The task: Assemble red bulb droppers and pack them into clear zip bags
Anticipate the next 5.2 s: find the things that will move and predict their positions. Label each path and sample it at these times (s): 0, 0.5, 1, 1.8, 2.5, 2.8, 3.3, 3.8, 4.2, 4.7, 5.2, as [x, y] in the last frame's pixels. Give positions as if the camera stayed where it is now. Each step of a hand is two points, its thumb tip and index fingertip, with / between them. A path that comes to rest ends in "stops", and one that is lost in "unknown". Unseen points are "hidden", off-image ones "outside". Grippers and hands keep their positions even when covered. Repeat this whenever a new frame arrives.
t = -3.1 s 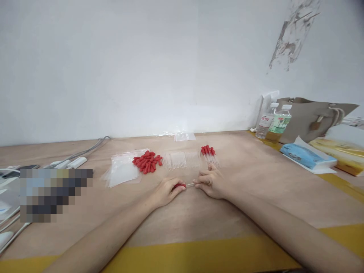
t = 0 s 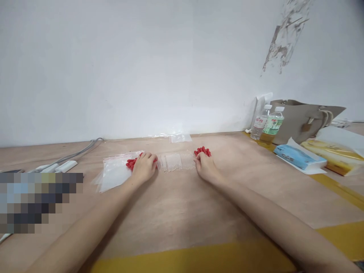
red rubber bulb: hidden [156, 155] [177, 179] [177, 185] [177, 185] [197, 154] [197, 152] hidden hidden hidden hidden
clear glass dropper tube: [195, 159] [194, 170] [190, 177] [189, 183] [187, 185] [201, 161] hidden hidden hidden hidden hidden
red rubber bulb: hidden hidden hidden hidden hidden hidden hidden hidden hidden [165, 168] [174, 177]
clear glass dropper tube: hidden hidden hidden hidden hidden hidden hidden hidden hidden [196, 158] [188, 177]
left hand: [157, 162]/[157, 163] [158, 158]/[158, 160] [180, 180]/[180, 181] [182, 186]/[182, 188] [180, 187]/[182, 186] [176, 185]/[177, 179] [176, 185]/[177, 184] [175, 183]/[176, 183] [157, 165]/[155, 164] [164, 172]/[166, 167] [177, 179]/[178, 179]
right hand: [196, 160]/[195, 161] [199, 172]/[196, 172] [194, 179]/[192, 180] [193, 182]/[191, 184] [189, 184]/[191, 189] [202, 163]/[200, 167] [197, 154]/[199, 159] [194, 159]/[195, 160] [192, 158]/[193, 160] [199, 161]/[198, 159] [193, 181]/[192, 182]

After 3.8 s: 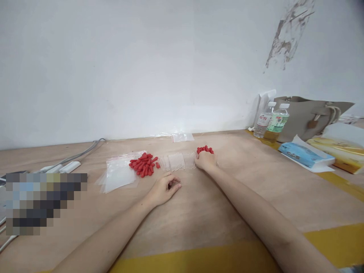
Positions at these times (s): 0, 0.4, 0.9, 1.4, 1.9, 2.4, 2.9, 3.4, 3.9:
red rubber bulb: hidden hidden [168, 168] [178, 177] [180, 179] [181, 186] [181, 186] [199, 149] [200, 151]
clear glass dropper tube: hidden hidden [199, 157] [192, 176] [191, 181] [192, 185] [191, 186] [204, 155] hidden
left hand: [179, 183]/[179, 182] [160, 165]/[158, 164] [167, 171]/[170, 167] [180, 179]/[182, 178] [183, 182]/[184, 182] [186, 188]/[186, 188] [185, 188]/[187, 186] [179, 186]/[180, 177] [179, 186]/[180, 181]
right hand: [197, 158]/[198, 159] [195, 157]/[196, 159] [203, 160]/[201, 158] [197, 181]/[196, 182] [195, 185]/[193, 186] [196, 185]/[194, 187] [193, 185]/[194, 191] [203, 156]/[206, 163] [197, 153]/[201, 159]

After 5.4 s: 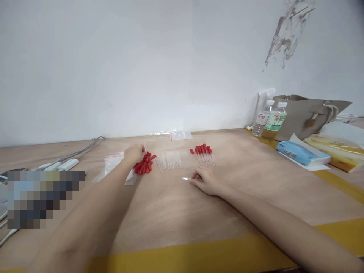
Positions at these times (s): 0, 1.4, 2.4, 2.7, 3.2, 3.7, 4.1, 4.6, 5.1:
red rubber bulb: hidden [178, 179] [179, 181] [179, 181] [192, 150] [195, 149] hidden hidden hidden
clear glass dropper tube: hidden hidden hidden hidden hidden hidden hidden [193, 158] [193, 170]
left hand: [145, 152]/[144, 151] [182, 181]/[183, 181] [182, 184]/[184, 185] [181, 185]/[182, 175] [179, 185]/[181, 177] [179, 185]/[181, 180] [179, 185]/[181, 181] [163, 166]/[160, 170] [155, 156]/[155, 156]
right hand: [191, 181]/[194, 180] [192, 180]/[190, 181] [191, 181]/[189, 183] [192, 179]/[191, 180] [195, 151]/[197, 156] [195, 152]/[198, 157] [192, 157]/[194, 161] [195, 159]/[196, 163] [200, 173]/[195, 171]

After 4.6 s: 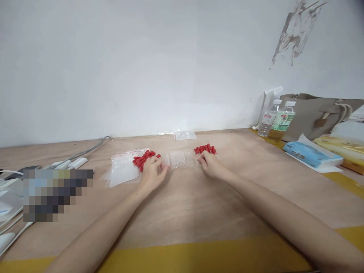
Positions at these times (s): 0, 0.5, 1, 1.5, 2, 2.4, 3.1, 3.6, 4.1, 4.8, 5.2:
red rubber bulb: hidden hidden [162, 154] [177, 174] [179, 177] [179, 181] [180, 182] [203, 146] hidden hidden hidden
clear glass dropper tube: [197, 158] [197, 169] [199, 167] [190, 174] [189, 177] [190, 180] [190, 182] [207, 154] hidden hidden hidden
left hand: [168, 165]/[165, 169] [159, 155]/[160, 155] [165, 155]/[163, 152] [180, 177]/[175, 175] [182, 180]/[184, 179] [183, 184]/[185, 184] [185, 185]/[186, 180] [181, 184]/[183, 177] [181, 184]/[183, 180] [154, 151]/[155, 151] [155, 153]/[154, 153]
right hand: [200, 158]/[200, 162] [205, 173]/[199, 170] [206, 171]/[201, 171] [197, 176]/[192, 175] [195, 179]/[190, 180] [195, 180]/[189, 181] [193, 183]/[190, 184] [208, 152]/[209, 157] [197, 155]/[200, 160] [201, 165]/[199, 165] [204, 170]/[199, 168]

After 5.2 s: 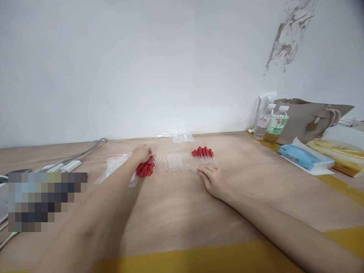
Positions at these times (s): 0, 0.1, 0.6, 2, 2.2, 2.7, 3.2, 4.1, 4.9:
red rubber bulb: hidden hidden [161, 162] [177, 183] [177, 185] [183, 176] [196, 150] hidden hidden
clear glass dropper tube: [194, 170] [194, 170] [195, 168] [188, 182] [188, 184] [193, 179] hidden hidden hidden
left hand: [152, 156]/[151, 156] [151, 154]/[151, 154] [160, 158]/[160, 157] [181, 186]/[182, 185] [182, 187]/[182, 186] [180, 187]/[179, 175] [178, 188]/[179, 186] [175, 182]/[176, 181] [150, 155]/[149, 154]
right hand: [202, 173]/[196, 171] [201, 174]/[196, 173] [202, 172]/[198, 171] [193, 183]/[190, 185] [192, 184]/[190, 188] [197, 178]/[195, 181] [198, 156]/[201, 162] [192, 160]/[193, 162] [200, 177]/[197, 173]

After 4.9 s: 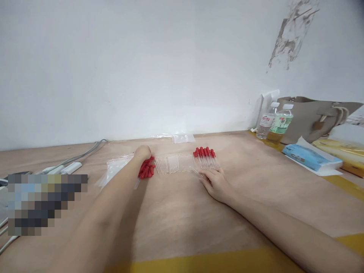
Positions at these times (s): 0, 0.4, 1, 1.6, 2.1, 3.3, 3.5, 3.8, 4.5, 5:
red rubber bulb: hidden hidden [144, 149] [177, 178] [179, 181] [179, 192] [181, 180] [202, 148] [200, 151] hidden
clear glass dropper tube: [197, 173] [197, 174] [197, 170] [192, 177] [189, 181] [190, 191] [192, 182] [207, 157] hidden hidden
left hand: [151, 156]/[150, 155] [151, 152]/[147, 155] [147, 149]/[145, 151] [180, 178]/[175, 178] [183, 183]/[183, 183] [185, 193]/[187, 194] [180, 190]/[182, 180] [177, 190]/[179, 187] stops
right hand: [203, 179]/[199, 175] [203, 178]/[199, 176] [203, 177]/[199, 174] [198, 180]/[197, 181] [194, 185]/[195, 188] [191, 189]/[197, 196] [196, 181]/[197, 186] [208, 157]/[207, 161] [200, 156]/[202, 161] [195, 158]/[198, 163]

